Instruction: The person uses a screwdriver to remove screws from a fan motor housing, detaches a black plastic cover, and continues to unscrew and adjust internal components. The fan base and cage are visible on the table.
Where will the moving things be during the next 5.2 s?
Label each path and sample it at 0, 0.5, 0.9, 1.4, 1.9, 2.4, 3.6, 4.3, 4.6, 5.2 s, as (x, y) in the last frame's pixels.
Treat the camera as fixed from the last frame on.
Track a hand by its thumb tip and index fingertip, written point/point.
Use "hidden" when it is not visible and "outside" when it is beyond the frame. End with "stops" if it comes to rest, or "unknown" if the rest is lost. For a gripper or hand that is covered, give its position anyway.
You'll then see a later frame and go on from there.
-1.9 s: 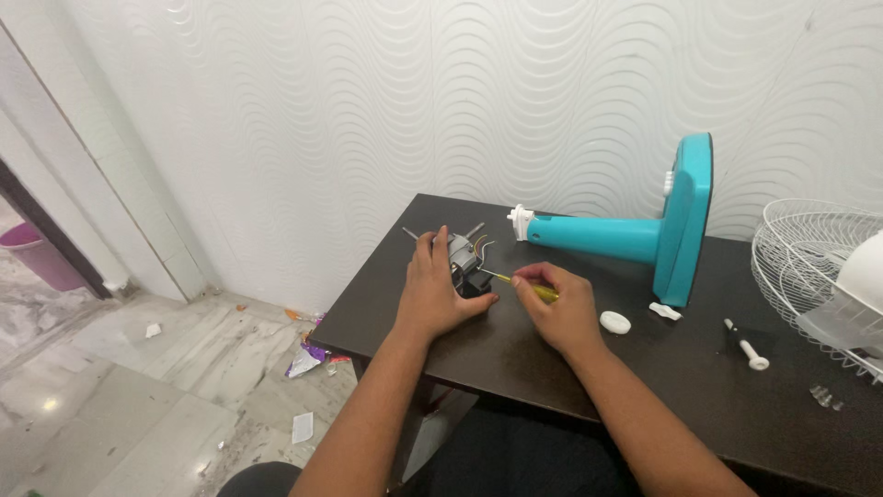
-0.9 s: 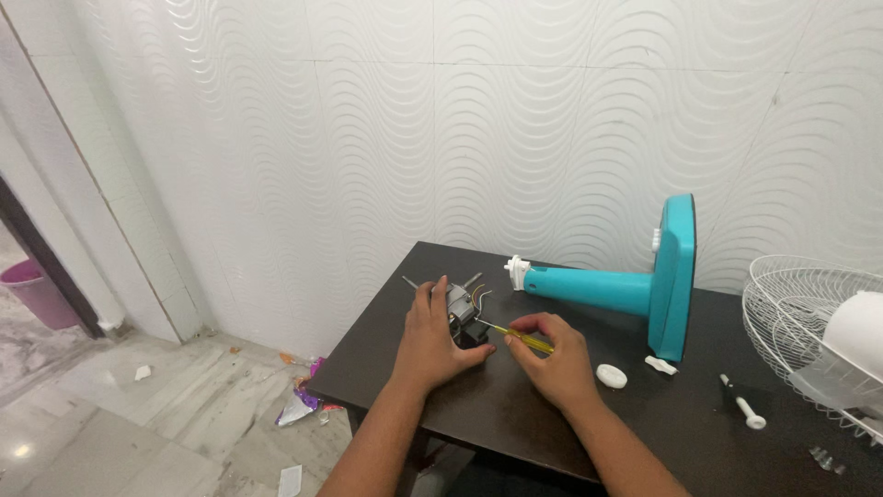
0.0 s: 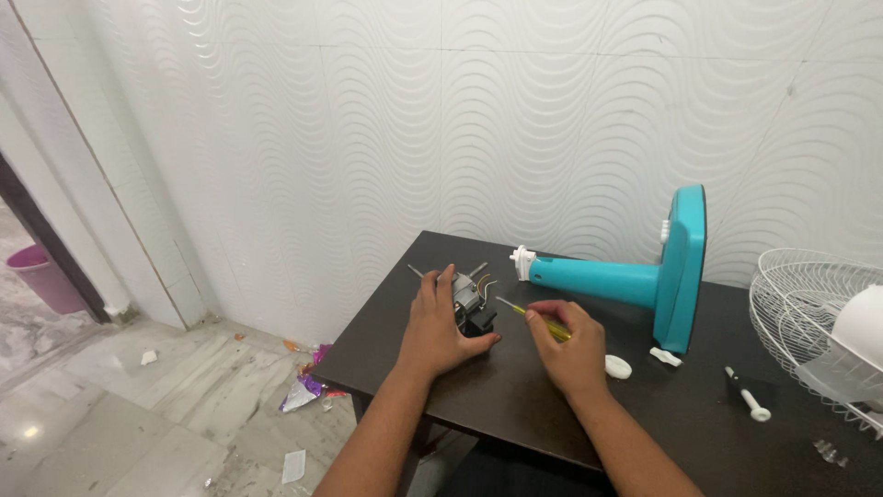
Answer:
grey and black fan motor: (466, 298) (467, 299) (470, 300) (476, 301) stops
yellow-handled screwdriver: (535, 319) (524, 333) (523, 342) stops
left hand: (495, 340)/(447, 265) (496, 342)/(449, 264) (497, 345)/(455, 265) (498, 353)/(472, 270) (500, 354)/(478, 274) (501, 356)/(480, 276) (505, 357)/(481, 277) (504, 357)/(476, 276) (503, 354)/(474, 276) (501, 351)/(469, 272)
right hand: (533, 313)/(535, 308) (527, 342)/(532, 329) (522, 325)/(532, 321) (500, 327)/(503, 317) (501, 327)/(508, 323) (501, 328)/(508, 324) (503, 328)/(511, 324) (528, 321)/(534, 313) (534, 313)/(534, 299) (586, 387)/(593, 379)

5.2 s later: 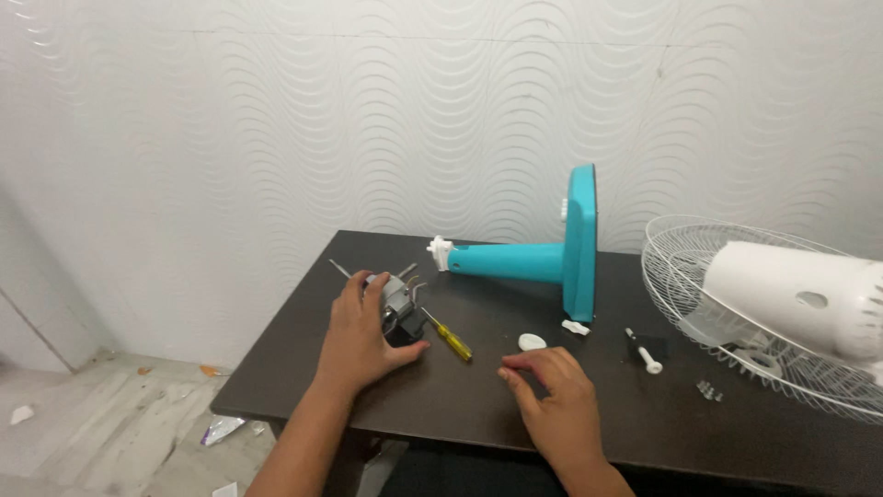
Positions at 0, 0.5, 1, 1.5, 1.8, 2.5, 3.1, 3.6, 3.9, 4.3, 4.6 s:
grey and black fan motor: (395, 305) (394, 308) (390, 306) (391, 304) (392, 304) (392, 304) (393, 304) (390, 301) (379, 308) (374, 301) (371, 301)
yellow-handled screwdriver: (448, 337) (448, 337) (448, 337) (448, 337) (448, 337) (448, 337) (448, 337) (448, 337) (448, 337) (438, 328) (442, 310)
small metal screw: hidden (720, 410) (734, 398) (730, 400) (727, 398) (717, 394) (719, 398) hidden hidden hidden hidden
left hand: (424, 348)/(384, 272) (420, 350)/(380, 278) (416, 350)/(373, 278) (416, 348)/(373, 279) (417, 346)/(374, 277) (420, 344)/(376, 275) (420, 344)/(374, 280) (419, 329)/(374, 272) (411, 333)/(366, 283) (402, 323)/(357, 279) (399, 318)/(358, 276)
right hand: (503, 371)/(510, 361) (727, 416)/(742, 407) (739, 402)/(747, 394) (735, 408)/(744, 396) (735, 408)/(742, 401) (734, 411)/(727, 394) (737, 413)/(730, 397) (653, 407)/(656, 390) (468, 322)/(474, 315) (438, 331)/(448, 323) (439, 308)/(445, 308)

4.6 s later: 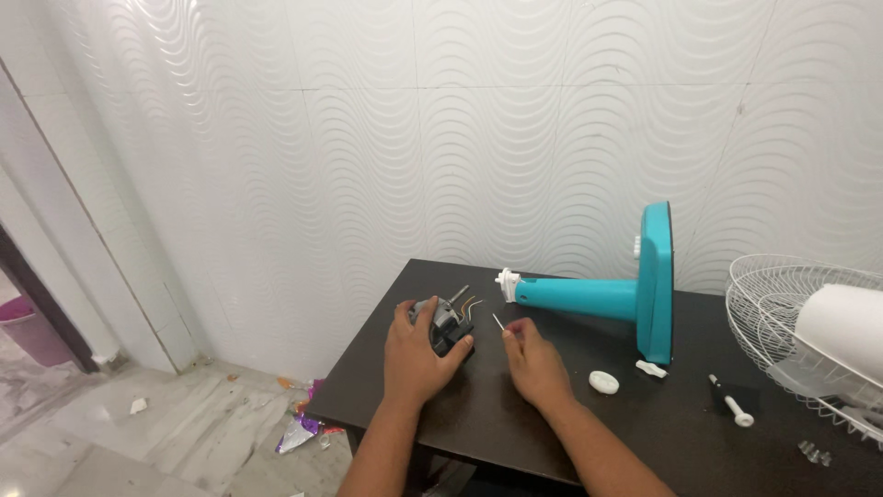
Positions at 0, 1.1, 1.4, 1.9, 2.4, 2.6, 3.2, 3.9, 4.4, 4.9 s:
yellow-handled screwdriver: (509, 335) (495, 341) (494, 342) (498, 340) (492, 337) (492, 338) stops
left hand: (469, 340)/(431, 298) (445, 322)/(426, 300) (451, 332)/(422, 294) (460, 340)/(416, 301) (458, 346)/(419, 297) (460, 343)/(412, 296) stops
right hand: (506, 333)/(512, 333) (480, 348)/(475, 326) (479, 349)/(473, 328) (487, 340)/(480, 329) (492, 344)/(493, 336) (493, 338)/(491, 335) (497, 337)/(499, 346) (499, 334)/(500, 343) (496, 336)/(497, 341) (490, 344)/(496, 340)

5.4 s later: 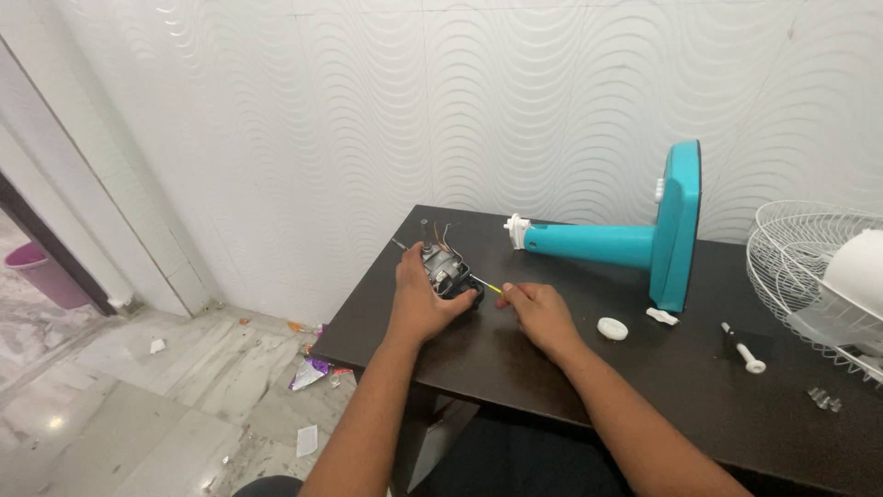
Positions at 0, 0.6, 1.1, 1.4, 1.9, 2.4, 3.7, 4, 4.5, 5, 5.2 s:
grey and black fan motor: (444, 269) (444, 270) (445, 270) (446, 270) (448, 271) (449, 270) (449, 272) (452, 272) (465, 281) stops
yellow-handled screwdriver: (502, 293) (501, 291) (507, 290) (502, 298) (502, 299) (509, 293) (508, 301) (521, 295) hidden hidden hidden
left hand: (473, 295)/(419, 244) (470, 295)/(415, 245) (470, 296)/(415, 244) (472, 295)/(417, 243) (472, 299)/(418, 246) (471, 294)/(417, 243) (474, 301)/(422, 243) (476, 299)/(427, 238) (481, 311)/(448, 243) (487, 317)/(451, 243) (496, 329)/(451, 242)
right hand: (506, 287)/(502, 306) (496, 300)/(498, 287) (496, 290)/(506, 283) (501, 284)/(509, 292) (504, 296)/(510, 296) (517, 284)/(509, 279) (503, 300)/(504, 291) (518, 293)/(519, 283) (498, 292)/(502, 290) stops

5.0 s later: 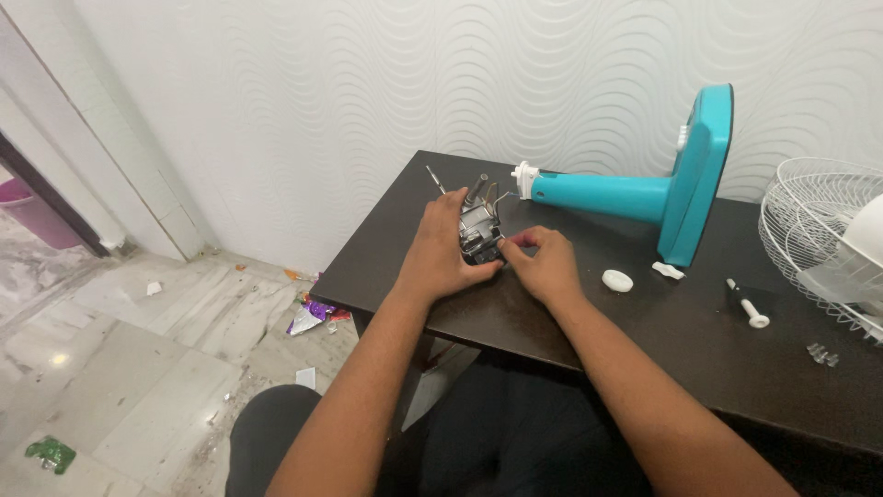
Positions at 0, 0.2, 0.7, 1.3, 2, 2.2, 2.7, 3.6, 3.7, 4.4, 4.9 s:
grey and black fan motor: (477, 229) (481, 229) (485, 230) (486, 232) (485, 234) (485, 232) (478, 233) (459, 218) stops
yellow-handled screwdriver: hidden hidden hidden hidden hidden (522, 267) (522, 267) (516, 238) stops
left hand: (496, 265)/(462, 187) (504, 278)/(462, 185) (501, 278)/(463, 182) (500, 280)/(466, 184) (500, 281)/(463, 185) (503, 285)/(463, 183) (498, 277)/(452, 184) (485, 259)/(424, 181) (485, 261)/(425, 184) (485, 257)/(425, 184) (485, 262)/(423, 193)
right hand: (502, 245)/(511, 244) (506, 240)/(514, 241) (510, 238)/(515, 243) (513, 242)/(514, 247) (516, 241)/(516, 248) (513, 244)/(513, 249) (539, 231)/(532, 229) (524, 232)/(527, 243) (522, 230)/(525, 241) (521, 231)/(526, 243) (521, 230)/(529, 225)

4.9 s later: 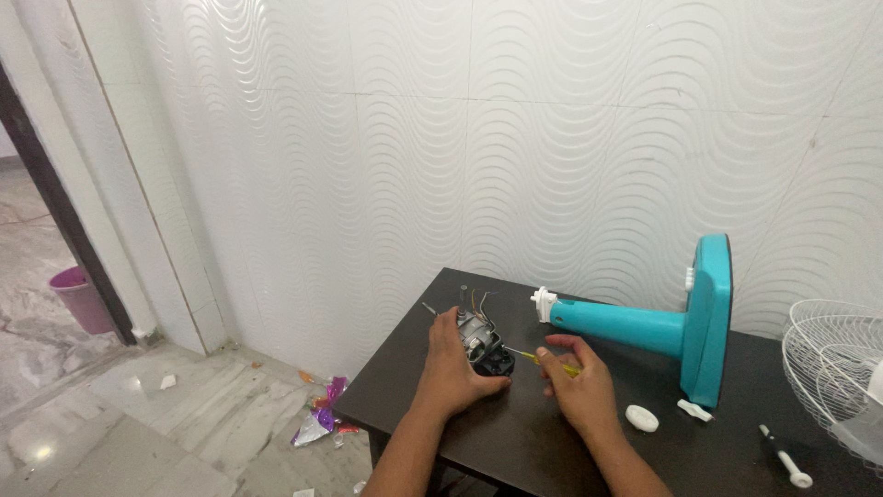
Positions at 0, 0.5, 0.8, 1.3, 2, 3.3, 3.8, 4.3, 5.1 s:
grey and black fan motor: (480, 341) (481, 341) (482, 343) (483, 342) (485, 342) (502, 355) stops
yellow-handled screwdriver: (544, 362) (542, 362) (545, 364) (543, 363) (563, 362) (534, 386) stops
left hand: (508, 387)/(449, 312) (509, 382)/(451, 307) (506, 385)/(451, 308) (508, 385)/(458, 308) (509, 387)/(455, 308) (510, 400)/(496, 317) stops
right hand: (543, 355)/(550, 350) (551, 352)/(546, 369) (541, 360)/(544, 359) (554, 348)/(544, 367) (561, 356)/(567, 354) (528, 368)/(531, 362) stops

